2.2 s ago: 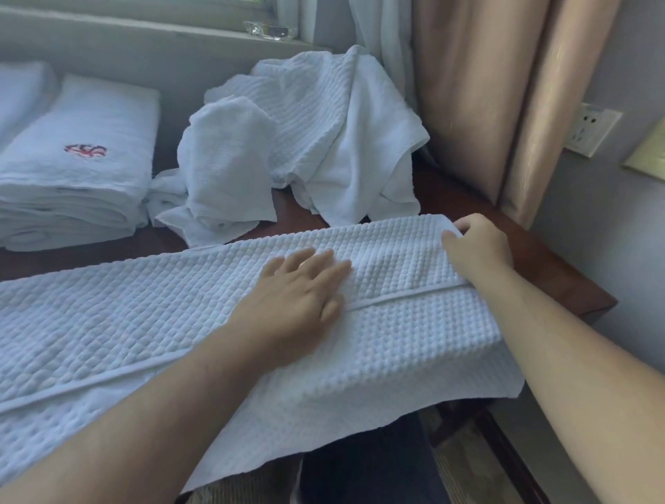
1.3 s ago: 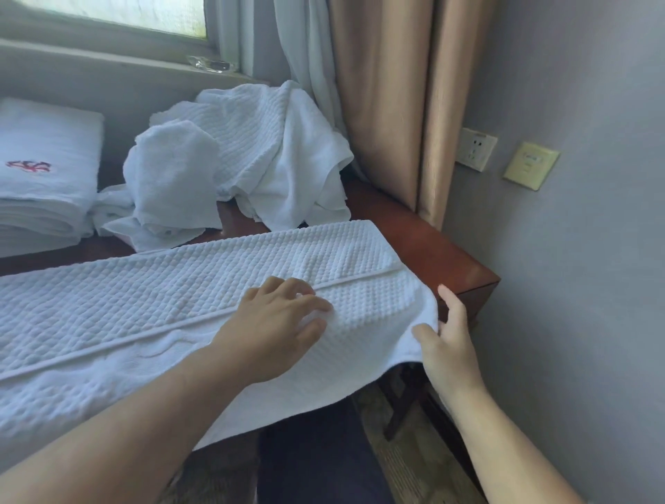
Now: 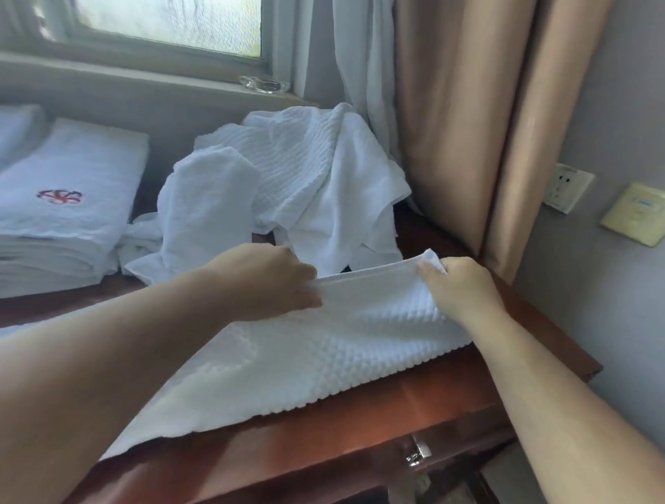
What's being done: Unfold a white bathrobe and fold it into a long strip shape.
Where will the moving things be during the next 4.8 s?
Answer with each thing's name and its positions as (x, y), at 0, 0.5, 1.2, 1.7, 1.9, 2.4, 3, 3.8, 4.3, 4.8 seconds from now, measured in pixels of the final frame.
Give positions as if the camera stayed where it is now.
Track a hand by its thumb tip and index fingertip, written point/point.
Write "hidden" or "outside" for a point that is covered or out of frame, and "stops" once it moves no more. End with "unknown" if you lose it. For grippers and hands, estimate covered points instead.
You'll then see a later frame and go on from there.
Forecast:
white waffle-textured towel: (249, 358) (224, 370) (92, 395) (22, 419) outside (7, 419) (28, 409) (73, 408) (143, 386) (126, 366)
left hand: (321, 295)/(294, 287) (277, 279)/(273, 278) outside outside outside outside outside outside outside (260, 325)/(245, 280)
right hand: (424, 259)/(445, 287) (384, 274)/(394, 283) outside outside outside outside outside (19, 328)/(53, 332) (72, 302)/(113, 303) (309, 282)/(335, 294)

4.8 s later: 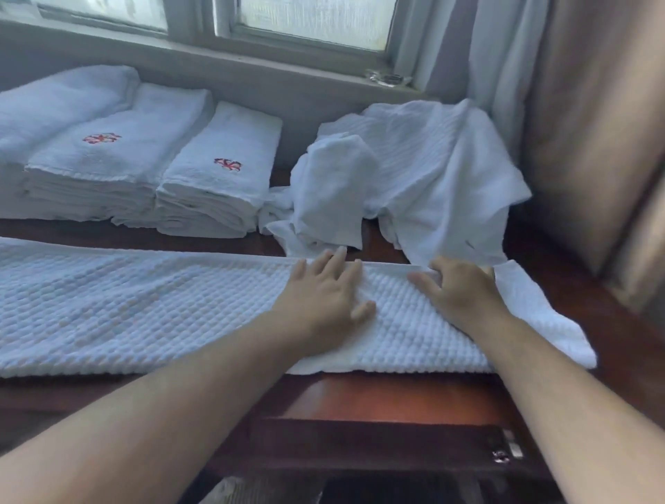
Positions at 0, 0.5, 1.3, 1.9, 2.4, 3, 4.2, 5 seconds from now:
white waffle-textured towel: (260, 307) (279, 298) (299, 303) (292, 304) (245, 301) (268, 305) (239, 304) (258, 307)
left hand: (371, 297)/(359, 256) (399, 298)/(392, 261) (422, 312)/(414, 272) (419, 330)/(408, 276) (344, 320)/(334, 269) (6, 289)/outside outside outside
right hand: (414, 268)/(438, 284) (457, 267)/(476, 255) (547, 270)/(547, 294) (472, 281)/(496, 269) (412, 283)/(445, 267) (78, 309)/(117, 261) (74, 303)/(92, 262) (115, 251)/(139, 288)

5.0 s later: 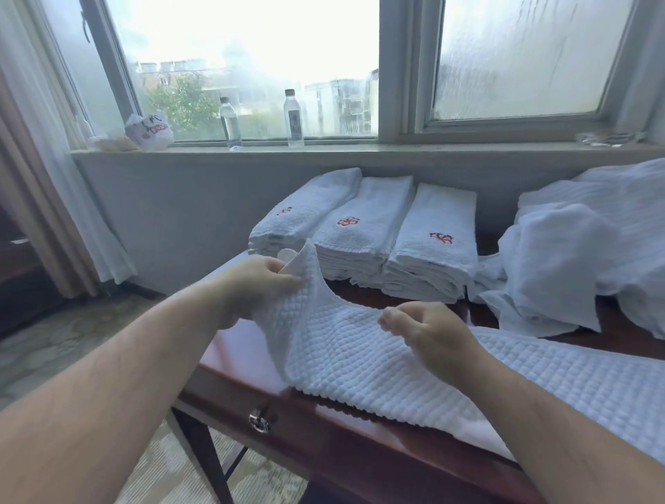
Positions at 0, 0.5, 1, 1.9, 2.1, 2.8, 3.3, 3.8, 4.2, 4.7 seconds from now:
white waffle-textured towel: (499, 379) (605, 415) (628, 417) outside outside outside (619, 429) (452, 317) (462, 238) (453, 180)
left hand: (303, 284)/(301, 292) (642, 299)/(633, 316) (556, 346)/(563, 322) outside/(650, 364) (663, 415)/(642, 362) (530, 349)/(478, 330) (461, 361)/(453, 367) (372, 241)/(383, 261) (375, 185)/(336, 160) (397, 229)/(400, 246)
right hand: (383, 309)/(392, 340) outside/(585, 295) (644, 367)/(643, 376) outside outside outside (546, 455)/(522, 377) (420, 339)/(464, 281) (534, 87)/(535, 81) (523, 49)/(520, 68)

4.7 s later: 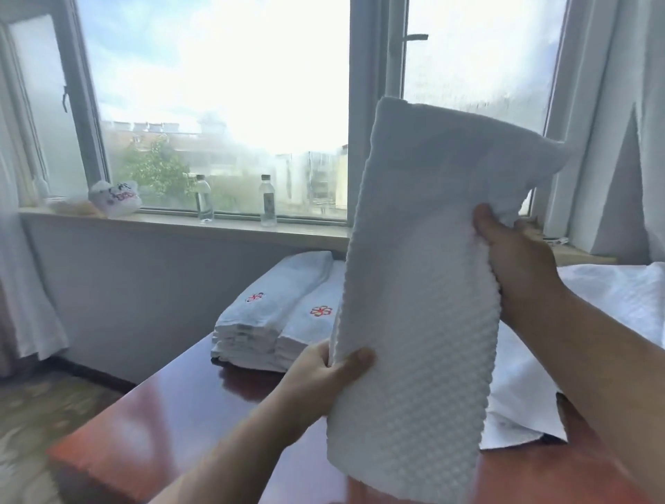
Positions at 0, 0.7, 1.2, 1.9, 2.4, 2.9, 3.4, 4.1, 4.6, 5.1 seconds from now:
white waffle-textured towel: (426, 301) (344, 284) (340, 314) (350, 312) (347, 316) (349, 316) (346, 307) (385, 285) stops
left hand: (377, 350)/(378, 359) (310, 274)/(316, 287) (307, 293)/(307, 311) (356, 303)/(342, 280) (348, 303)/(339, 282) (349, 305)/(338, 283) (349, 308)/(336, 289) (509, 377)/(512, 365) (552, 397)/(546, 367) (537, 392)/(541, 370)
right hand: (476, 199)/(474, 210) (375, 219)/(376, 219) (366, 270)/(367, 275) (350, 252)/(355, 245) (347, 265)/(354, 263) (336, 264)/(334, 266) (366, 286)/(362, 281) (564, 350)/(554, 355) (615, 380)/(598, 381) (601, 334)/(594, 368)

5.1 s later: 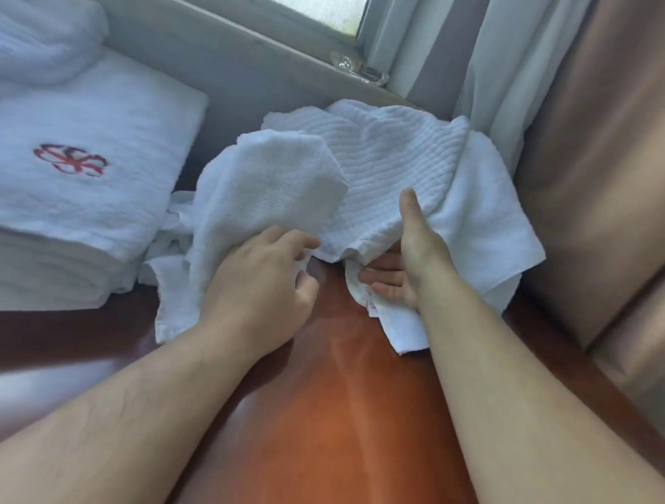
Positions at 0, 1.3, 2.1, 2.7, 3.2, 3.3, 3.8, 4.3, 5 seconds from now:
white waffle-textured towel: (384, 177) (352, 189) (387, 133) (382, 278) (334, 301) (327, 304) (318, 338) (283, 417) (295, 388)
white towel with blue logo: (483, 229) (493, 223) (429, 279) (432, 215) stops
left hand: (303, 269)/(316, 239) (352, 268)/(328, 196) (369, 166)/(394, 98) (420, 262)/(365, 287) (314, 281)/(319, 271) (303, 276)/(310, 266) (275, 281)/(301, 275) (333, 299)/(297, 353) (321, 263)/(317, 131)
right hand: (396, 192)/(375, 236) (381, 182)/(324, 185) (483, 46)/(471, 62) (484, 172)/(410, 235) (357, 256)/(369, 244) (364, 252)/(366, 237) (370, 344)/(381, 362) (401, 256)/(404, 260) (412, 296)/(446, 221)

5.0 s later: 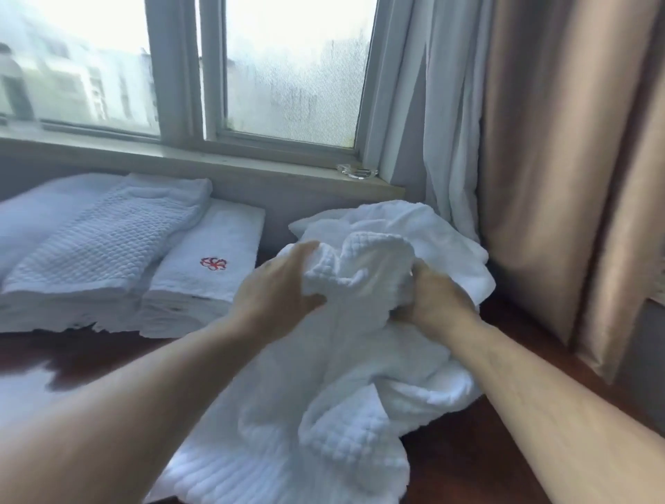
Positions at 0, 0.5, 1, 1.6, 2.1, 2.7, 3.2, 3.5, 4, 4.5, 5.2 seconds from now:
white waffle-textured towel: (327, 369) (307, 430) (309, 435) (239, 420) (277, 467) (287, 503) outside outside (245, 486) (289, 492) (301, 478)
left hand: (327, 293)/(316, 237) outside/(208, 421) (222, 426)/(207, 392) (114, 494)/(50, 453) (296, 420)/(304, 376) (260, 378)/(259, 351) (244, 400)/(237, 403) (201, 426)/(187, 425) (192, 411)/(179, 387) (362, 438)/(342, 377) (335, 430)/(318, 362)
right hand: (380, 306)/(397, 264) (399, 478)/(408, 420) (347, 446)/(367, 445) (261, 404)/(246, 386) (408, 428)/(407, 439) (350, 353)/(370, 343) (364, 377)/(373, 353) (333, 382)/(340, 362) (322, 400)/(325, 362) (474, 429)/(471, 430) (411, 368)/(427, 376)

